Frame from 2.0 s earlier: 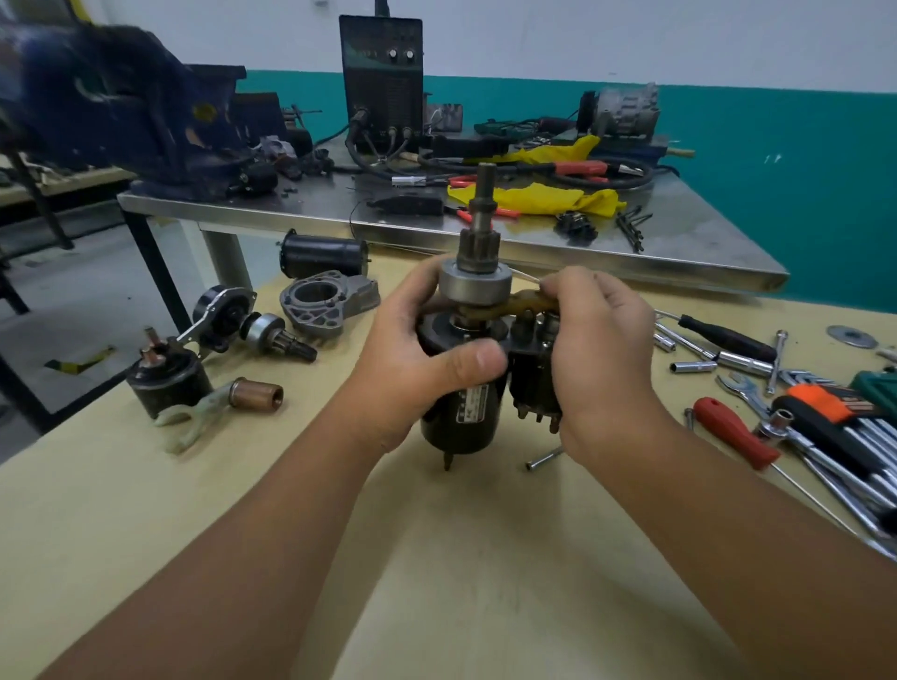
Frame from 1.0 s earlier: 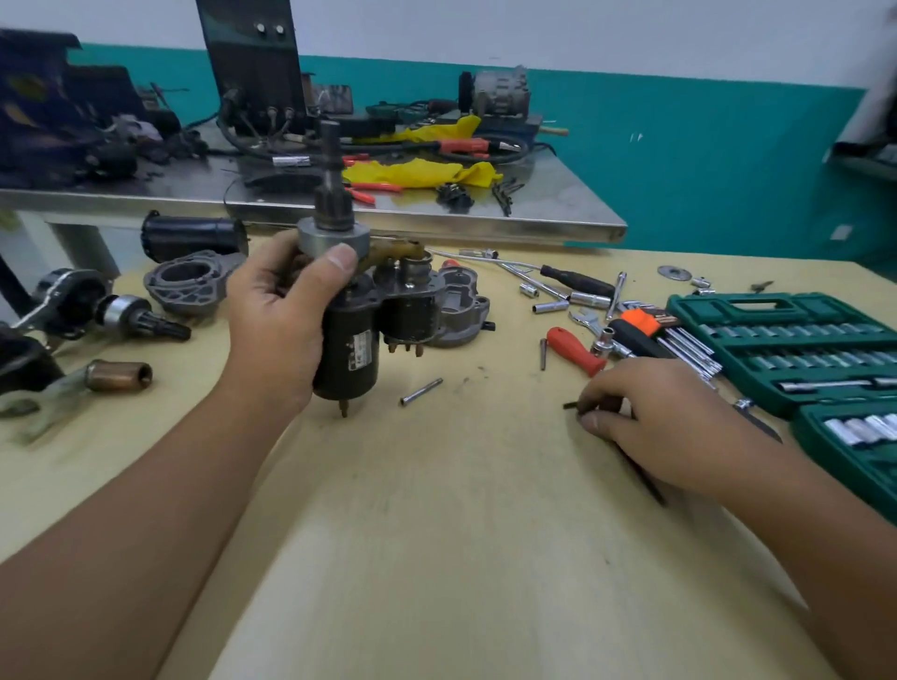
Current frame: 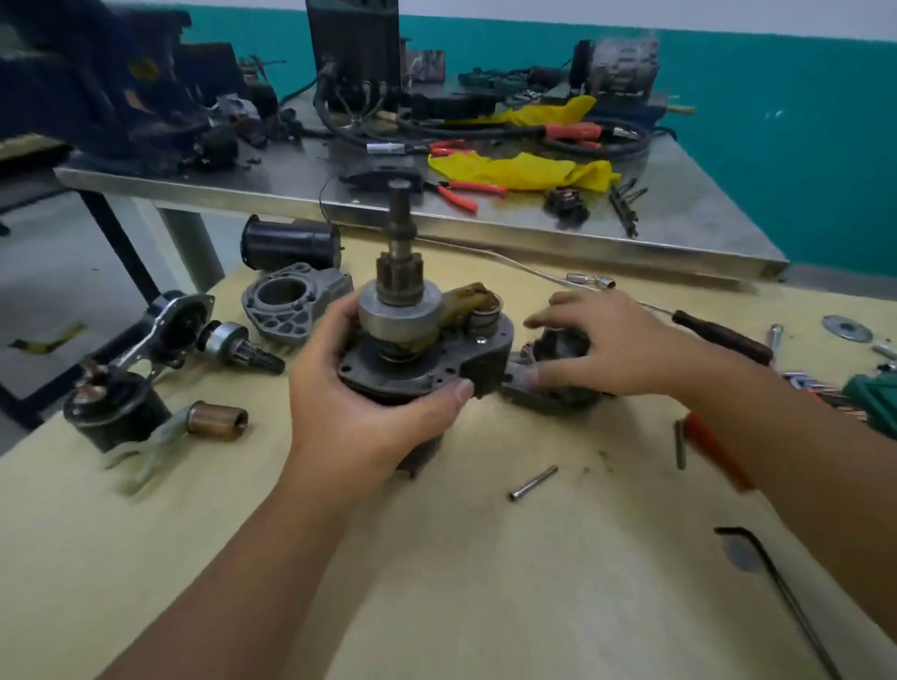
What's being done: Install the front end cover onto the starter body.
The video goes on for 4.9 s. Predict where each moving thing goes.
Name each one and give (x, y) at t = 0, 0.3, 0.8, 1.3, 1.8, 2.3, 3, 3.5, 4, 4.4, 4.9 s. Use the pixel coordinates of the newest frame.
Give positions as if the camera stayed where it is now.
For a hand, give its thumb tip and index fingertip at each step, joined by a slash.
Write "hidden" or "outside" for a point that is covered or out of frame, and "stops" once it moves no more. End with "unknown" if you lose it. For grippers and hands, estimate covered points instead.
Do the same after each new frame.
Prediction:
black starter motor with solenoid and shift fork: (409, 367) (398, 351) (416, 350) (492, 383) (526, 392) (479, 386) (468, 386) (497, 391) (471, 384) (474, 392) (481, 390)
gray cast metal front end cover: (552, 373) (540, 371) (658, 236) (624, 235) (644, 195) (675, 235) (726, 231) (546, 197) (587, 156) (499, 185) (497, 201)
left hand: (460, 388)/(408, 293) (419, 363)/(389, 284) (427, 364)/(405, 276) (506, 411)/(490, 300) (552, 422)/(531, 311) (492, 425)/(473, 311) (477, 420)/(469, 316) (516, 418)/(499, 318) (485, 413)/(472, 317) (495, 411)/(478, 320) (504, 412)/(483, 321)
right hand: (523, 369)/(524, 321) (525, 422)/(512, 346) (707, 173)/(596, 218) (718, 154)/(569, 193) (750, 114)/(611, 170) (707, 244)/(613, 219) (619, 251)/(613, 260) (599, 242)/(642, 280) (619, 218)/(657, 259) (551, 201)/(564, 255) (558, 219)/(566, 272)

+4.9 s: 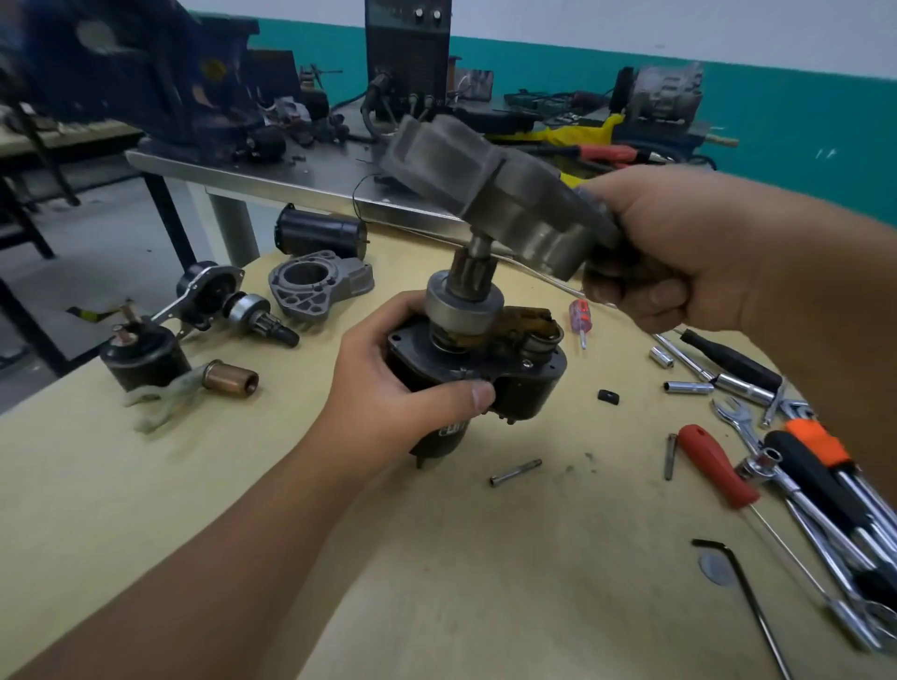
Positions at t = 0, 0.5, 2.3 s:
black starter motor with solenoid and shift fork: (462, 365) (465, 367) (444, 382)
gray cast metal front end cover: (502, 196) (514, 217) (464, 324)
left hand: (481, 386)/(473, 301) (485, 387)/(479, 296) (473, 426)/(442, 356)
right hand: (553, 215)/(556, 265) (562, 193)/(593, 240) (512, 409)/(498, 254)

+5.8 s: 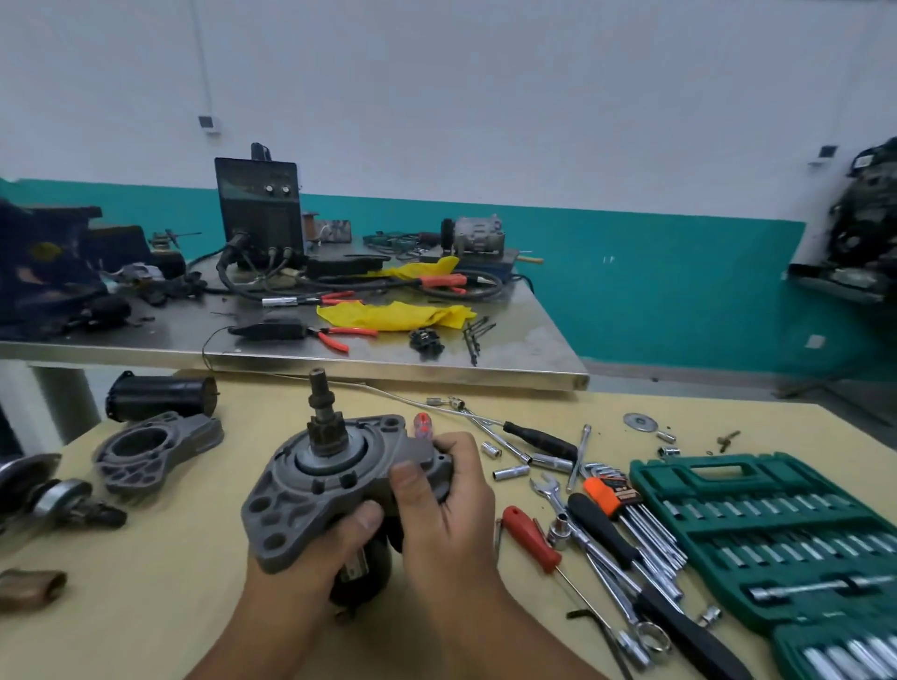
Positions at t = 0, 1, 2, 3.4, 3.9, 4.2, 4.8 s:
black starter motor with solenoid and shift fork: (350, 526) (257, 512) (308, 529) (323, 519) (325, 520) (320, 519) (315, 536)
gray cast metal front end cover: (343, 477) (243, 458) (278, 473) (304, 460) (306, 460) (304, 463) (290, 476)
steel socket-head bolt: hidden (342, 621) (277, 464) (295, 487) hidden hidden hidden
left hand: (368, 518)/(352, 458) (276, 469)/(247, 431) (316, 496)/(304, 452) (324, 520)/(298, 454) (332, 516)/(299, 452) (327, 518)/(301, 452) (326, 506)/(305, 448)
right hand: (388, 464)/(403, 458) (342, 612)/(348, 593) (296, 433)/(304, 419) (317, 448)/(301, 444) (274, 478)/(299, 468) (278, 469)/(299, 463) (278, 465)/(310, 452)

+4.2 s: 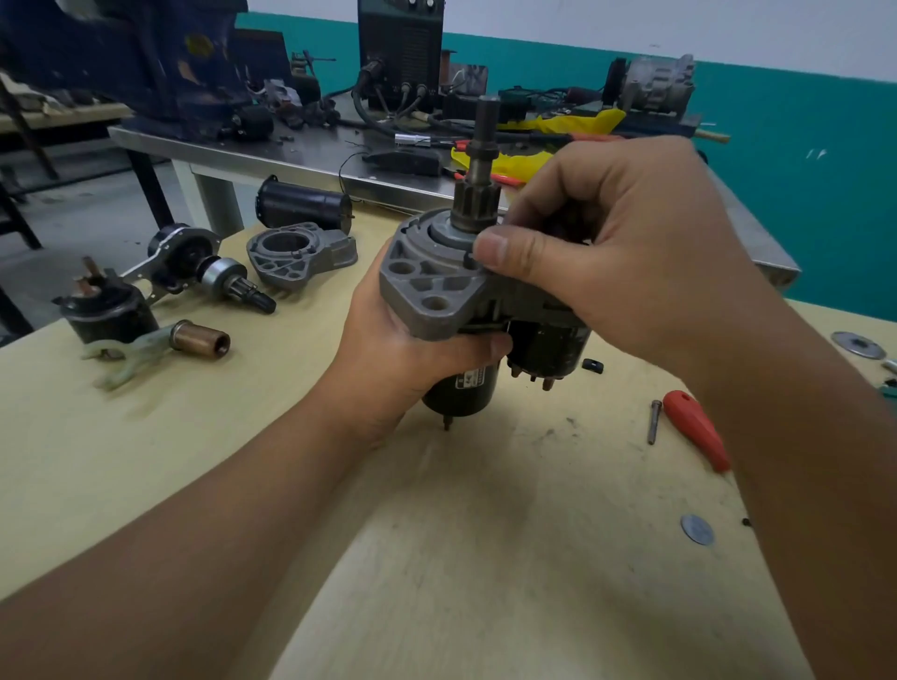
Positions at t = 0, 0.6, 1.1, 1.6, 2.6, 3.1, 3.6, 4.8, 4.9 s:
black starter motor with solenoid and shift fork: (469, 339) (475, 346) (461, 330) (453, 331) (447, 337) (445, 331) (453, 323) (518, 312) (527, 319)
gray cast metal front end cover: (460, 273) (457, 271) (450, 265) (443, 262) (454, 263) (448, 281) (450, 278) (518, 247) (529, 255)
steel socket-head bolt: hidden hidden (469, 249) (453, 249) (412, 223) (411, 262) (403, 259) hidden hidden
steel socket-head bolt: (653, 422) (653, 422) (653, 422) (639, 419) (567, 210) (552, 199) (537, 188) (588, 184) (583, 194)
left hand: (485, 334)/(452, 268) (506, 306)/(468, 253) (478, 309)/(457, 250) (462, 292)/(437, 234) (420, 249)/(455, 245) (422, 280)/(439, 269) (504, 366)/(446, 289) (490, 309)/(488, 183) (512, 312)/(518, 202)
right hand: (467, 237)/(497, 231) (469, 230)/(504, 228) (684, 260)/(693, 265) (631, 415)/(633, 410) (569, 230)/(541, 239) (521, 226)/(516, 246) (556, 193)/(547, 214) (602, 129)/(621, 121) (586, 142)/(608, 126)

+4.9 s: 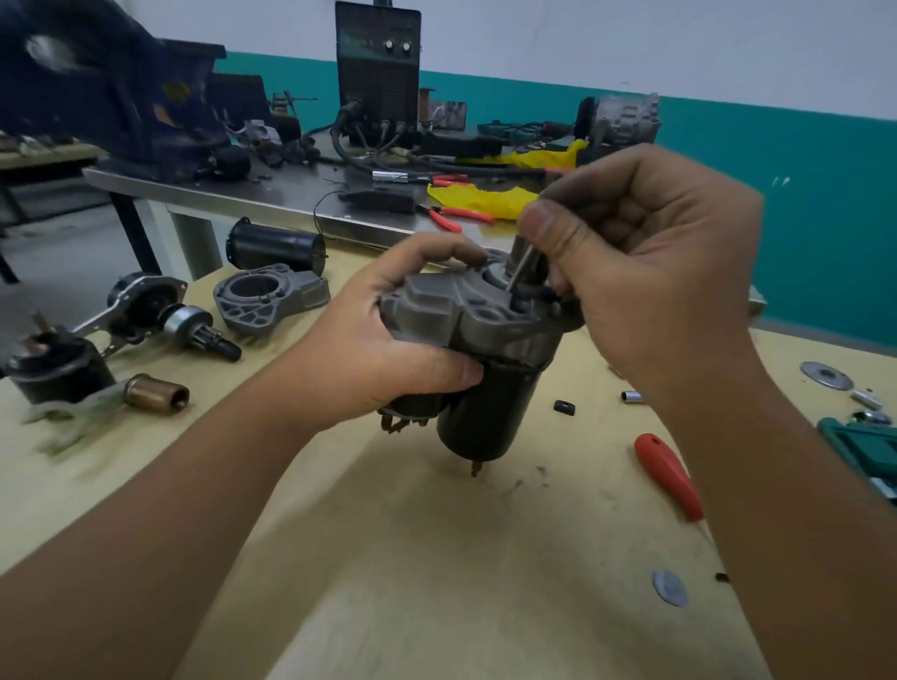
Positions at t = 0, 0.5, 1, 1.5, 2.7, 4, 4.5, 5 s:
black starter motor with solenoid and shift fork: (484, 376) (487, 379) (480, 375) (474, 373) (467, 392) (444, 395) (452, 413) (454, 418)
gray cast metal front end cover: (484, 311) (483, 319) (469, 313) (455, 310) (460, 330) (437, 325) (456, 340) (460, 342)
steel socket-head bolt: (521, 265) (526, 305) (514, 301) (493, 296) hidden (459, 293) hidden hidden
left hand: (467, 371)/(473, 258) (474, 374)/(476, 265) (459, 374)/(461, 266) (451, 364)/(451, 259) (468, 368)/(481, 281) (443, 356)/(453, 273) (459, 376)/(448, 300) (477, 391)/(456, 295)
right hand: (529, 207)/(549, 192) (519, 250)/(523, 208) (515, 259)/(521, 229) (510, 271)/(481, 258) (492, 281)/(480, 256) (468, 293)/(466, 261) (464, 288)/(459, 287) (452, 285)/(469, 299)

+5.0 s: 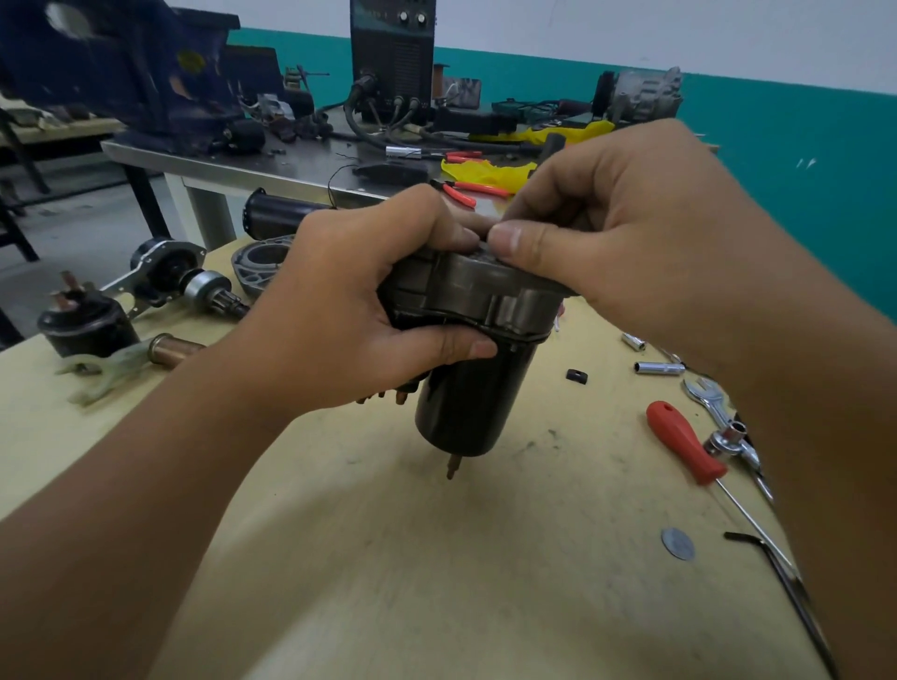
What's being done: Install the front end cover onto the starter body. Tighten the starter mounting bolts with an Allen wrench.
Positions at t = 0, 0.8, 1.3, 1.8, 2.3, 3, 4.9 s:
black starter motor with solenoid and shift fork: (472, 365) (468, 364) (468, 363) (461, 351) (460, 369) (434, 383) hidden
gray cast metal front end cover: (479, 290) (474, 291) (474, 290) (461, 272) (472, 304) (445, 320) hidden
black Allen wrench: (792, 592) (792, 592) (792, 592) (792, 592) hidden hidden outside
left hand: (495, 338)/(476, 244) (500, 349)/(468, 247) (496, 346)/(458, 248) (473, 328)/(463, 224) (490, 388)/(462, 259) (445, 386)/(443, 270) unknown
right hand: (473, 232)/(489, 245) (455, 215)/(474, 239) (475, 225)/(482, 237) (510, 393)/(514, 230) (505, 359)/(530, 280) (465, 382)/(517, 285) (736, 570)/(755, 562)

